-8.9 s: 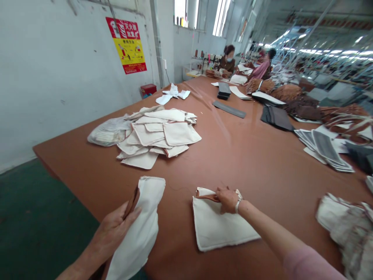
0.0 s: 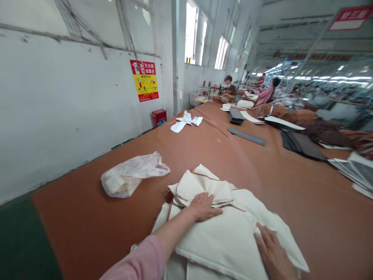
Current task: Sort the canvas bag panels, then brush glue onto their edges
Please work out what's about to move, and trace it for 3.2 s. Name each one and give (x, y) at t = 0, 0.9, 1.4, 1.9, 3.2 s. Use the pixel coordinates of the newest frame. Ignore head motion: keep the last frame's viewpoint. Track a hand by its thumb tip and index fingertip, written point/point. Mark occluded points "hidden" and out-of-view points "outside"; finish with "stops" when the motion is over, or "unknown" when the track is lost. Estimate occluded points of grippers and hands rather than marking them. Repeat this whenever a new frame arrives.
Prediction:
loose pile of cream canvas panels: (219, 237) (249, 279) stops
small stack of brown-trimmed canvas panels: (201, 189) (228, 186) hidden outside outside
left hand: (223, 211)/(215, 197) (216, 168)/(216, 167) outside (248, 256)/(242, 240) outside
right hand: (261, 248)/(254, 235) (266, 253)/(265, 243) outside outside (276, 277)/(279, 271)

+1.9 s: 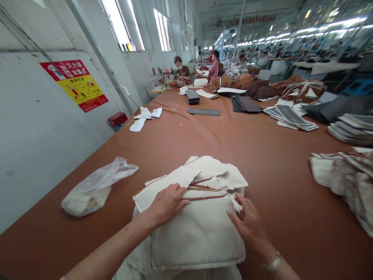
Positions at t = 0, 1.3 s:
small stack of brown-trimmed canvas panels: (197, 229) (201, 242)
left hand: (186, 201)/(184, 193) (197, 268)/(196, 255)
right hand: (230, 210)/(234, 195) (205, 203)/(212, 199)

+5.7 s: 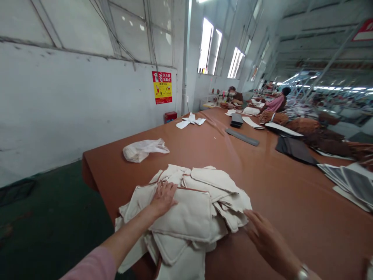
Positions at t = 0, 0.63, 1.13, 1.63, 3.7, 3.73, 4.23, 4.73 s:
thick stack of brown-trimmed canvas panels: hidden (194, 170) (182, 201) (205, 185) (213, 189) (214, 187) (218, 204) (225, 221)
brown-lined canvas pouch panel: hidden hidden hidden hidden (228, 184) (229, 183) (226, 186) (228, 195)
left hand: (174, 199)/(178, 186) (170, 190)/(165, 196) (164, 198)/(169, 199) (191, 170)/(189, 167) (221, 177)/(224, 178) (221, 177)/(225, 179) (213, 187)/(221, 177) (216, 191)/(224, 195)
right hand: (250, 226)/(245, 211) (207, 171)/(203, 165) (173, 217)/(173, 194) (210, 178)/(206, 175) (234, 197)/(228, 192) (236, 195)/(228, 190) (224, 207)/(220, 191) (228, 221)/(226, 218)

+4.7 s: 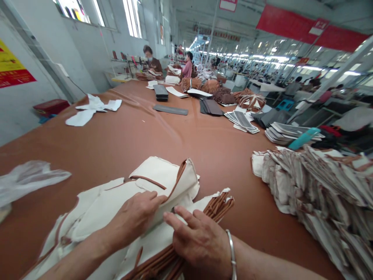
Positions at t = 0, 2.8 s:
left hand: (155, 207)/(167, 203) (157, 209)/(158, 206)
right hand: (178, 243)/(175, 238) (181, 188)/(181, 175)

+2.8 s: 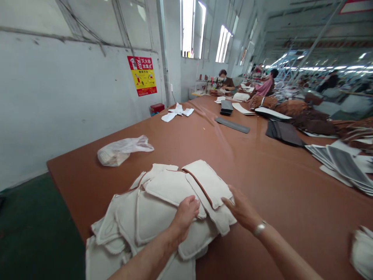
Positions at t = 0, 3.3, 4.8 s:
bunch of brown-lined canvas panels: (209, 187) (201, 196) hidden
left hand: (199, 202)/(199, 201) (133, 229)/(133, 217) (148, 184)/(140, 193)
right hand: (224, 199)/(228, 187) (194, 179)/(197, 180) unknown

